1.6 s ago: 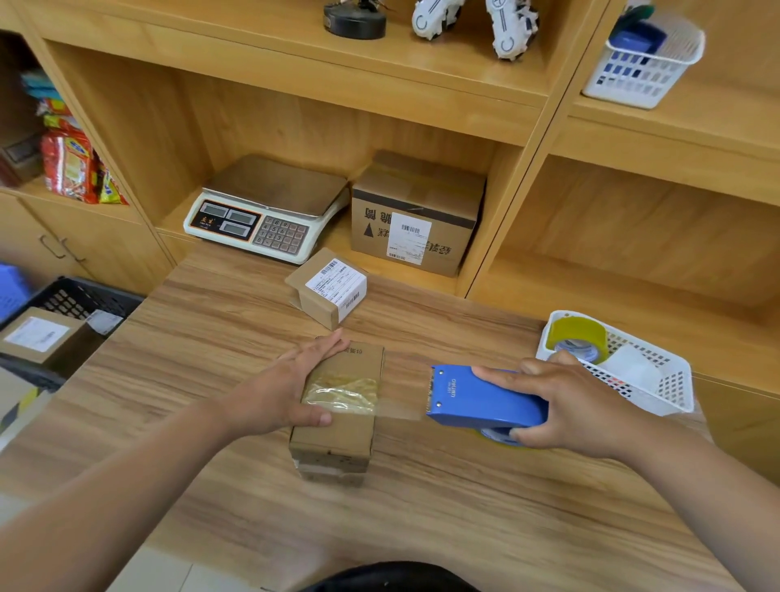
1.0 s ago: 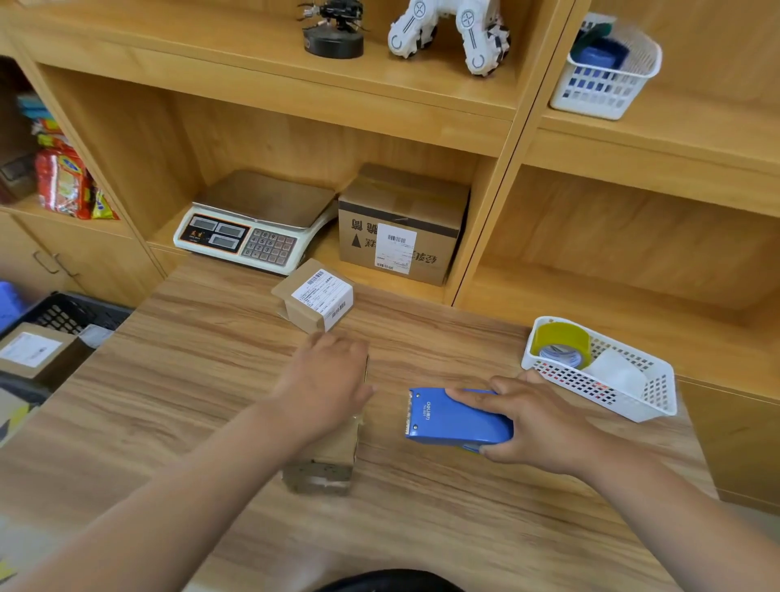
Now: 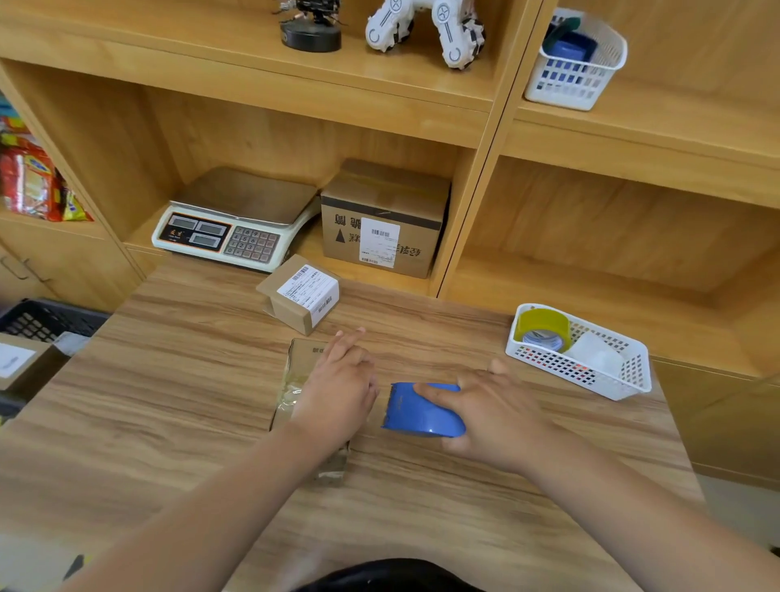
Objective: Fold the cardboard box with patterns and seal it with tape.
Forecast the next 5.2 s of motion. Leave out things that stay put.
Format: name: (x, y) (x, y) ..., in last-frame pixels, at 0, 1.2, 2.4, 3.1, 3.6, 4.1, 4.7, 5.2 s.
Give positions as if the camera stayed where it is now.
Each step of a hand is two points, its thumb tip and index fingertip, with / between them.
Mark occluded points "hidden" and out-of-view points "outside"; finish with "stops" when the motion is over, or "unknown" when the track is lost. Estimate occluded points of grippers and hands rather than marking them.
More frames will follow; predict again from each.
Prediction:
patterned cardboard box: (311, 409) (309, 411) (309, 413) (282, 412) (245, 397) (320, 425) stops
blue tape dispenser: (429, 410) (478, 416) (485, 431) stops
left hand: (368, 391)/(367, 392) (364, 374)/(367, 391) (369, 390)/(367, 352) (299, 415)/(287, 321) (244, 405)/(243, 320) (265, 445)/(263, 367) (270, 446)/(273, 377) (265, 445)/(276, 375)
right hand: (433, 438)/(411, 384) (496, 441)/(472, 393) (381, 378)/(386, 399) (319, 379)/(329, 398) (272, 376)/(278, 391) (288, 417)/(293, 427) (293, 423)/(301, 429) (265, 436)/(275, 415)

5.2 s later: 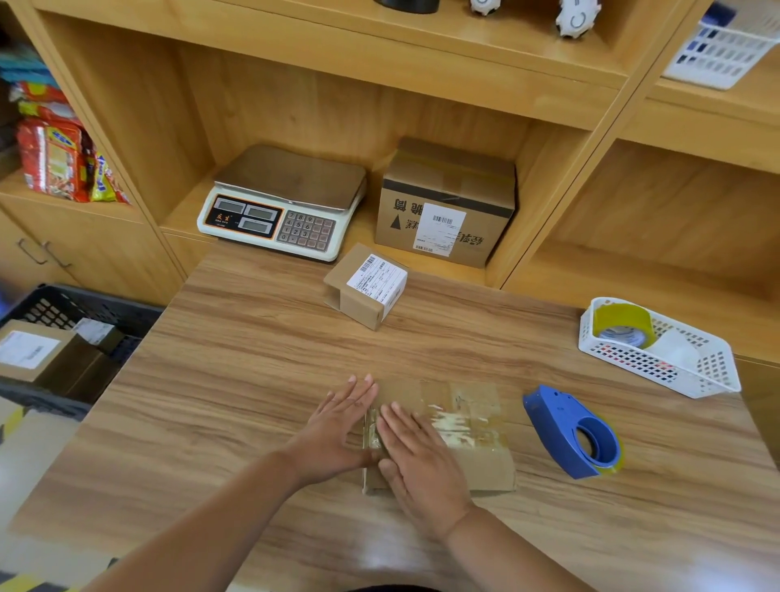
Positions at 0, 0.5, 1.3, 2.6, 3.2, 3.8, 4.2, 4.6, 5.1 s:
left hand: (386, 458)/(378, 380) (380, 457)/(380, 380) (422, 463)/(418, 401) (391, 470)/(386, 406) (389, 471)/(384, 410) (412, 478)/(396, 415) (427, 462)/(411, 413) (423, 439)/(394, 407) (422, 433)/(382, 390)
right hand: (382, 448)/(379, 422) (392, 464)/(402, 422) (417, 463)/(439, 420) (427, 469)/(440, 427) (486, 477)/(497, 440) (436, 455)/(450, 419) (434, 450)/(446, 417) (459, 449)/(480, 415) (463, 449)/(483, 414)

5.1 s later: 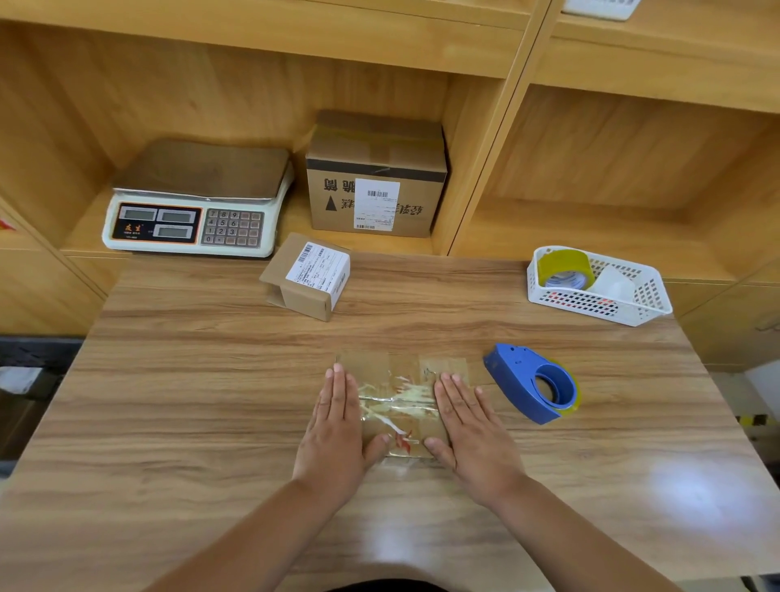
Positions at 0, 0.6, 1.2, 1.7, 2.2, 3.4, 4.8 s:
left hand: (385, 417)/(339, 382) (360, 373)/(324, 342) (357, 379)/(316, 358) (341, 385)/(331, 374) (336, 385)/(329, 373) (344, 379)/(325, 364) (420, 464)/(409, 395)
right hand: (429, 423)/(444, 384) (433, 418)/(442, 382) (452, 400)/(452, 350) (443, 393)/(437, 345) (443, 392)/(434, 348) (385, 448)/(408, 404) (425, 449)/(440, 404)

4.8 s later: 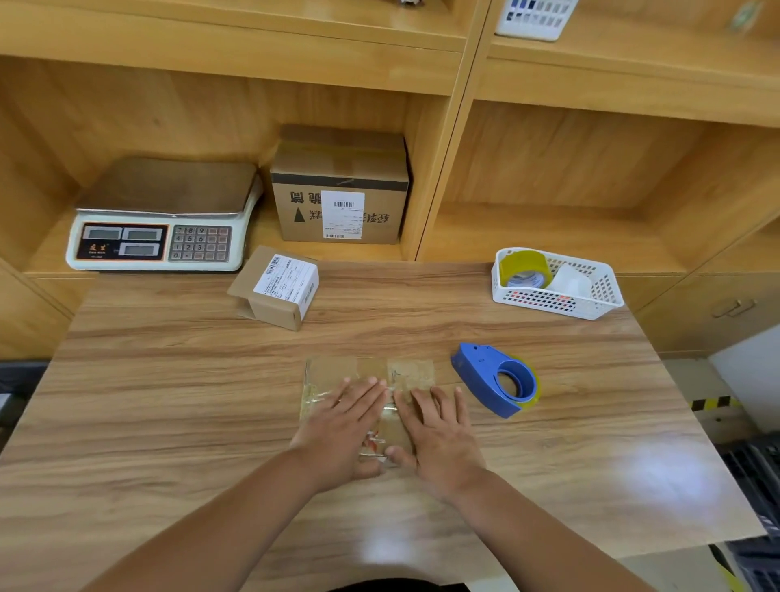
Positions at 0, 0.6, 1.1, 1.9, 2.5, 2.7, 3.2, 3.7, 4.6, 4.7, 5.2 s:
patterned cardboard box: (368, 409) (368, 407) (369, 407) (371, 405) (373, 387) stops
left hand: (384, 463)/(374, 398) (387, 457)/(380, 396) (387, 456)/(389, 404) (390, 449)/(390, 394) (336, 418)/(330, 376) (374, 432)/(324, 362) (349, 405)/(328, 381) (354, 432)/(330, 363) (345, 456)/(337, 366) (349, 453)/(348, 369) (352, 438)/(355, 376)
right hand: (389, 448)/(404, 405) (419, 432)/(423, 399) (420, 393)/(441, 354) (425, 385)/(425, 353) (389, 425)/(417, 365) (370, 423)/(421, 346) (359, 394)/(412, 322) (359, 374)/(400, 312) (372, 328)/(394, 325) (377, 318)/(396, 326) (368, 330)/(386, 320)

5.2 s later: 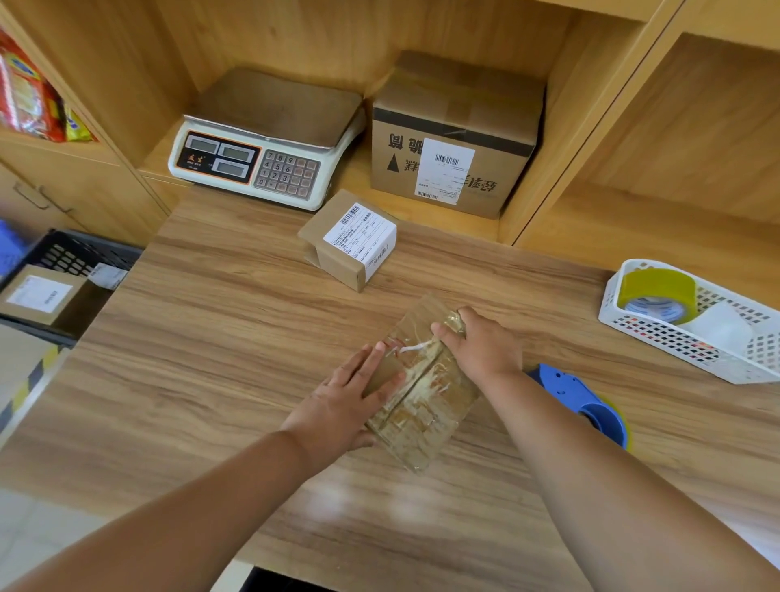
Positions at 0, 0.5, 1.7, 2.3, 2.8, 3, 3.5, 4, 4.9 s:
patterned cardboard box: (423, 382) (420, 378) (371, 397) (367, 407) (372, 415) (371, 415) (376, 417) (375, 418) (385, 403)
left hand: (383, 435)/(403, 373) (382, 435)/(386, 367) (392, 374)/(375, 264) (382, 399)/(391, 340) (388, 337)/(372, 352) (379, 329)/(370, 350) (386, 337)/(369, 353) (379, 347)/(379, 352) (375, 381)/(353, 327)
right hand: (433, 320)/(458, 313) (466, 329)/(484, 318) (397, 393)/(428, 367) (384, 377)/(403, 346) (399, 343)/(413, 367) (366, 350)/(408, 363) (405, 351)/(408, 367) (374, 359)/(408, 355) (416, 368)/(446, 349)

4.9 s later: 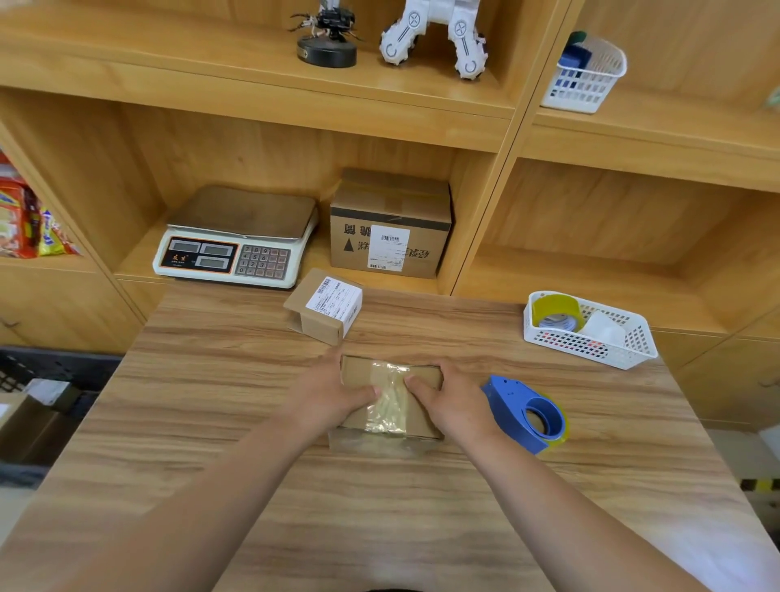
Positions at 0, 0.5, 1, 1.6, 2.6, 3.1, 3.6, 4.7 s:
left hand: (380, 384)/(356, 353) (383, 429)/(349, 390) (383, 456)/(337, 386) (377, 453)/(338, 389) (357, 424)/(358, 391) (379, 447)/(374, 420) (388, 431)/(388, 384) (371, 452)/(352, 410)
right hand: (407, 371)/(423, 359) (397, 458)/(419, 426) (375, 456)/(428, 387) (376, 409)/(416, 345) (420, 397)/(451, 387) (399, 417)/(394, 404) (420, 406)/(422, 392) (377, 434)/(370, 409)

